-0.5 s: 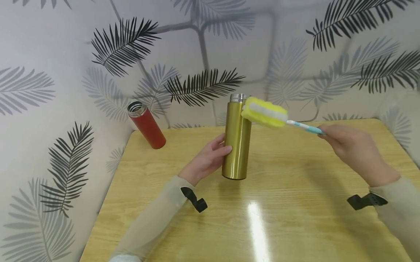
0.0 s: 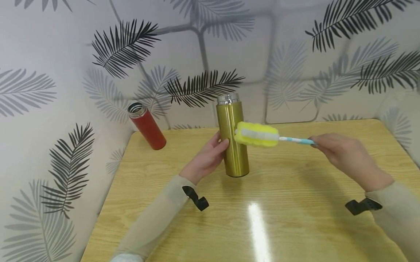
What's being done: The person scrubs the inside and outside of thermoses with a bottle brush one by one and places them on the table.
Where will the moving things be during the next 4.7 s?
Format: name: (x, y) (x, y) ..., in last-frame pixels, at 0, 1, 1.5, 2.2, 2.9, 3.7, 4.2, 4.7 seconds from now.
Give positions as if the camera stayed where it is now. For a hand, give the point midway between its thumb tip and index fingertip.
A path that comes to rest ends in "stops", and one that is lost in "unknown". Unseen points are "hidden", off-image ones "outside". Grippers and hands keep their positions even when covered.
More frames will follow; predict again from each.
gold thermos: (232, 137) (216, 122) (218, 122) (217, 120) (221, 117) (180, 124) (174, 124) (175, 125)
yellow sponge bottle brush with blue and white handle: (279, 138) (274, 166) (264, 154) (260, 153) (256, 150) (285, 151) (293, 154) (295, 157)
left hand: (230, 133) (214, 122) (218, 124) (219, 124) (223, 122) (185, 127) (178, 127) (176, 128)
right hand: (305, 143) (305, 157) (293, 153) (288, 152) (284, 149) (314, 156) (321, 161) (321, 165)

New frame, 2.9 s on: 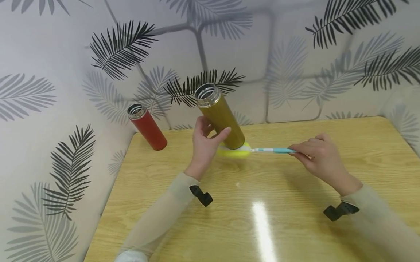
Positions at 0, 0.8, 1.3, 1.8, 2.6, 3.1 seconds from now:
gold thermos: (220, 117) (180, 125) (174, 125) stops
yellow sponge bottle brush with blue and white handle: (256, 150) (286, 151) (295, 154) (296, 157) (342, 145) (344, 148)
left hand: (222, 122) (185, 127) (178, 127) (176, 129) (201, 151) (201, 154)
right hand: (285, 149) (316, 156) (323, 161) (324, 164) (359, 162) (358, 165)

